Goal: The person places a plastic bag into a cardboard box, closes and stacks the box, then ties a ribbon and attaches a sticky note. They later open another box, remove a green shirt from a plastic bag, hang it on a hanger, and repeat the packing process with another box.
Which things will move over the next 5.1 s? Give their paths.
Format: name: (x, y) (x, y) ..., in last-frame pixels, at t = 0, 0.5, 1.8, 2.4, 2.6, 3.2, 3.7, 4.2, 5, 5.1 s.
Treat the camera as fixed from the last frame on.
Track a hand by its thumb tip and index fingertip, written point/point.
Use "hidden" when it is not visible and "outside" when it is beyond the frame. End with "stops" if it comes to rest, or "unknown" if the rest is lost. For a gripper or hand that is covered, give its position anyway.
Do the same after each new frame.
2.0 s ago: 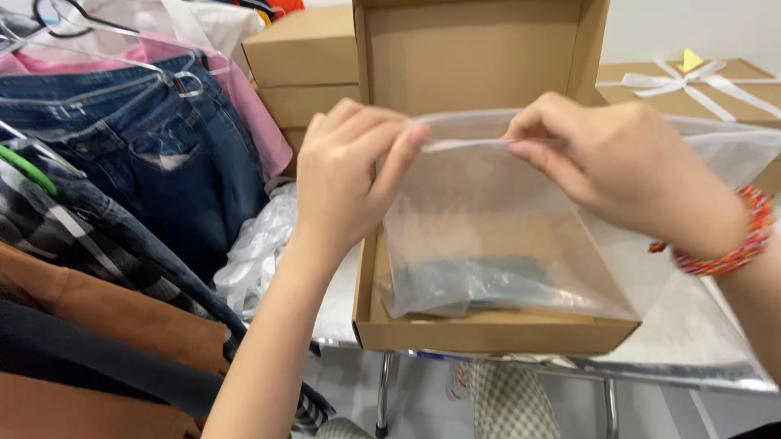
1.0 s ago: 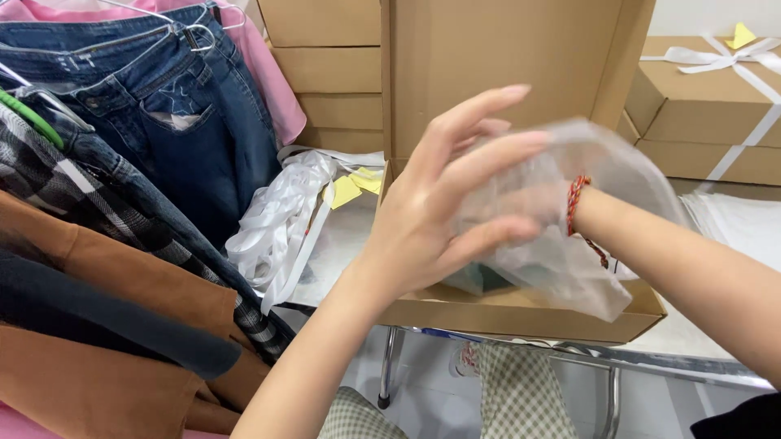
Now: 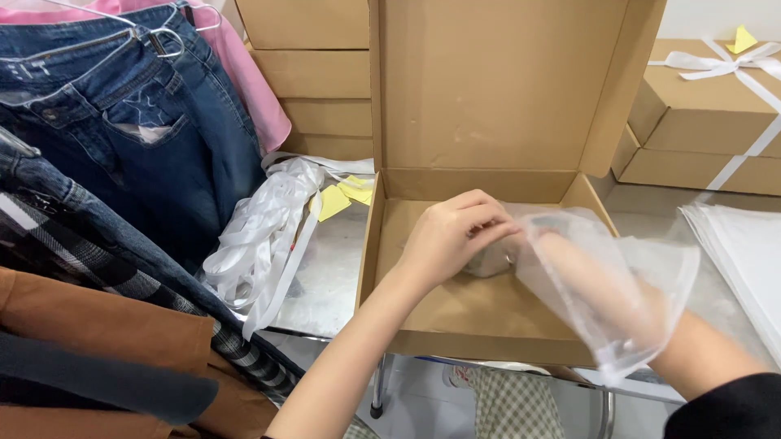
clear plastic zip bag: (580, 280) (589, 213) (448, 175) (431, 235) (431, 235) (431, 235) hidden hidden hidden hidden
dark green shirt: (488, 250) (480, 166) outside (264, 270) (143, 431) outside outside outside outside outside
left hand: (510, 226)/(506, 229) (414, 170)/(392, 136) (316, 167)/(310, 156) (256, 261)/(111, 189) (33, 395)/outside outside outside outside outside outside
right hand: (485, 220)/(478, 185) (528, 237)/(524, 203) (731, 87)/(741, 65) (255, 256)/(237, 216) (105, 428)/(68, 395) outside outside outside outside outside

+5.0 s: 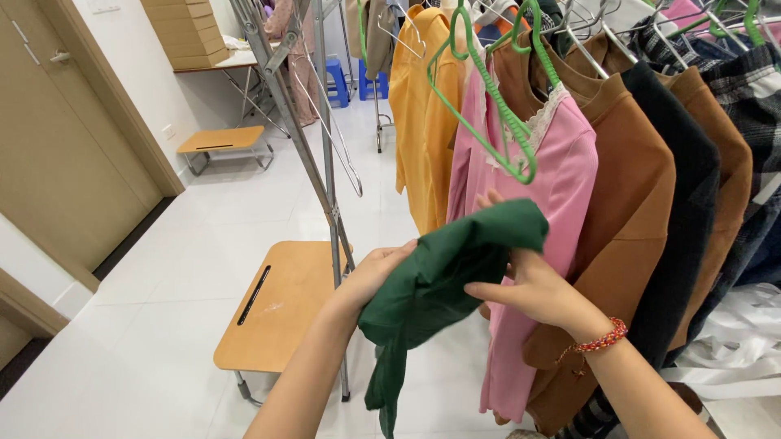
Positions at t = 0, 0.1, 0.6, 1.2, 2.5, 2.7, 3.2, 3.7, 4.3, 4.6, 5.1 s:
dark green shirt: (439, 280) (446, 291) (478, 322) (450, 318) (406, 324) (403, 317) (404, 315) (429, 317) (332, 329) (345, 327) (399, 352)
green plastic hanger: (488, 104) (488, 104) (488, 104) (488, 104) (488, 104) (488, 104) (488, 104) (488, 104) (488, 104) (451, 72) (487, 236)
left hand: (419, 245)/(429, 264) (431, 256)/(438, 275) (454, 297)/(439, 275) (417, 285)/(420, 272) (404, 230)/(414, 239) (407, 236)/(415, 241) (418, 282)/(411, 255) (333, 224)/(331, 237) (363, 211)/(367, 213) (373, 223)/(377, 227) (406, 221)/(405, 220)
right hand: (473, 291)/(491, 213) (470, 277)/(477, 226) (466, 237)/(466, 241) (489, 232)/(473, 242) (419, 263)/(423, 254) (438, 259)/(438, 269) (491, 217)/(476, 218) (476, 230)/(467, 227) (496, 44)/(470, 66) (462, 55)/(458, 32) (492, 188)/(491, 175)

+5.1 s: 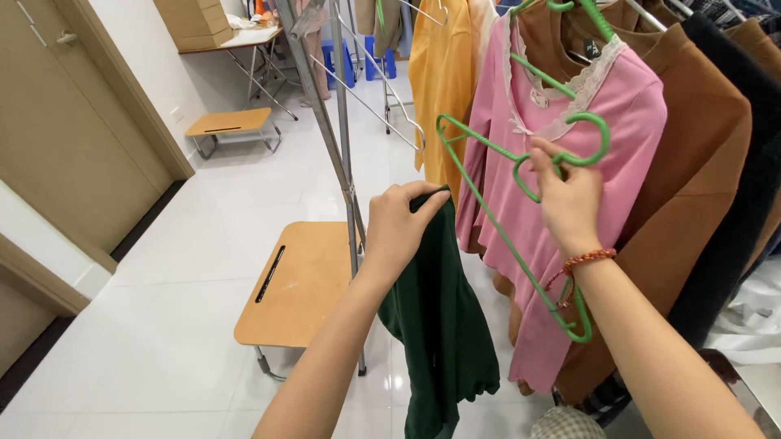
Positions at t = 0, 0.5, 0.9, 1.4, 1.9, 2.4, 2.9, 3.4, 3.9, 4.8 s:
dark green shirt: (439, 317) (423, 323) (402, 317) (408, 315) (427, 334) (425, 325) (416, 305) (408, 328) (439, 341) (397, 333)
green plastic hanger: (531, 201) (536, 170) (505, 160) (563, 181) (544, 205) (486, 227) (466, 238) (479, 269) (462, 265) (341, 237)
left hand: (445, 188)/(442, 187) (434, 202)/(436, 199) (405, 194)/(416, 208) (407, 195)/(417, 208) (392, 192)/(400, 210) (379, 175)/(395, 182) (312, 198)/(320, 204) (319, 231)/(326, 236) (336, 269)/(344, 275) (294, 240)/(302, 230)
right hand: (532, 153)/(531, 140) (607, 154)/(592, 159) (565, 165)/(562, 189) (620, 168)/(614, 191) (588, 182)/(583, 195) (521, 218)/(513, 230) (512, 233)/(518, 244) (491, 253)/(491, 264) (490, 242)/(481, 242) (508, 325)/(505, 312)

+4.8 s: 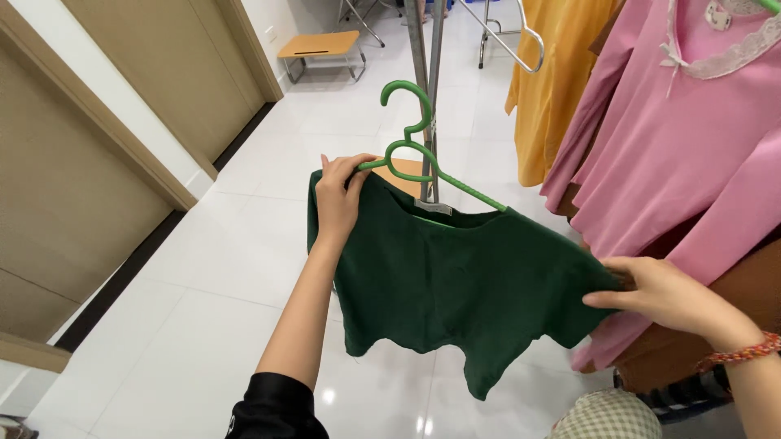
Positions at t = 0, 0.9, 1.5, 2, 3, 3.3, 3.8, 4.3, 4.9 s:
dark green shirt: (458, 280) (711, 201) (642, 113) (658, 118) (764, 247) hidden hidden hidden hidden
green plastic hanger: (417, 171) outside outside outside hidden hidden hidden hidden hidden
left hand: (369, 169)/(378, 159) (595, 104)/(583, 56) (611, 168)/(624, 143) outside outside outside outside outside outside
right hand: (586, 298)/(585, 284) outside outside (780, 203)/outside unknown

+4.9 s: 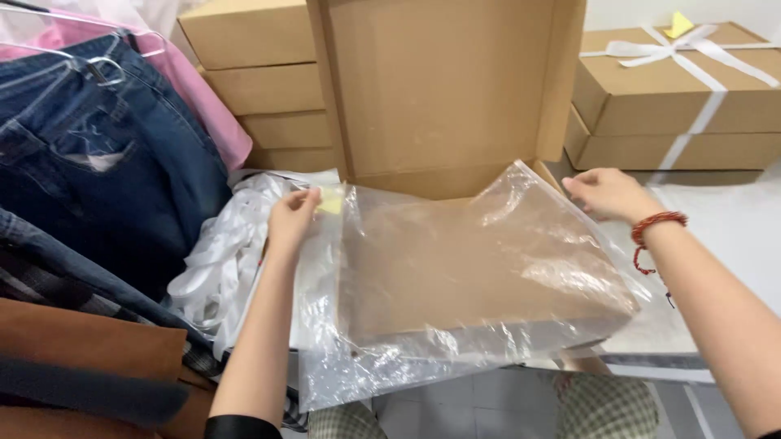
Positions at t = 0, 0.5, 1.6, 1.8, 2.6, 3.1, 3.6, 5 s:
clear plastic zip bag: (464, 280) (464, 274) (472, 208) (413, 194) (475, 187) (692, 108) outside outside
left hand: (316, 190)/(314, 193) (303, 192)/(307, 196) (387, 116)/(381, 143) (316, 95)/(303, 129) (322, 110)/(331, 109) (510, 72)/outside outside/(742, 122) (682, 293)/(700, 272)
right hand: (563, 181)/(570, 186) (558, 199)/(584, 211) (610, 139)/(624, 144) (536, 210)/(537, 243) (657, 108)/(624, 99) outside outside (749, 305)/(774, 293)

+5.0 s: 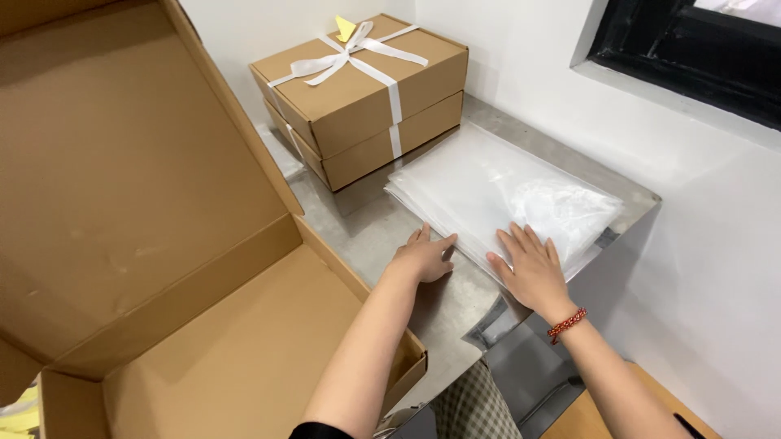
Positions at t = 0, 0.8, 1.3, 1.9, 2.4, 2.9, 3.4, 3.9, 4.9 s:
cardboard box with hinged lid: (183, 274) (183, 274) (213, 279) (220, 279) (198, 317) (260, 312) (280, 278) (289, 261) (234, 209)
left hand: (451, 267)/(455, 239) (211, 238)/(144, 193) (14, 379)/outside outside outside outside outside/(69, 437) outside outside
right hand: (488, 256)/(498, 233) (423, 226)/(434, 189) (226, 142)/(257, 129) (274, 176)/(294, 198) (290, 169)/(282, 120) (397, 152)/(378, 137) (410, 253)/(390, 242) (405, 222)/(388, 186) (362, 99)/(334, 64)

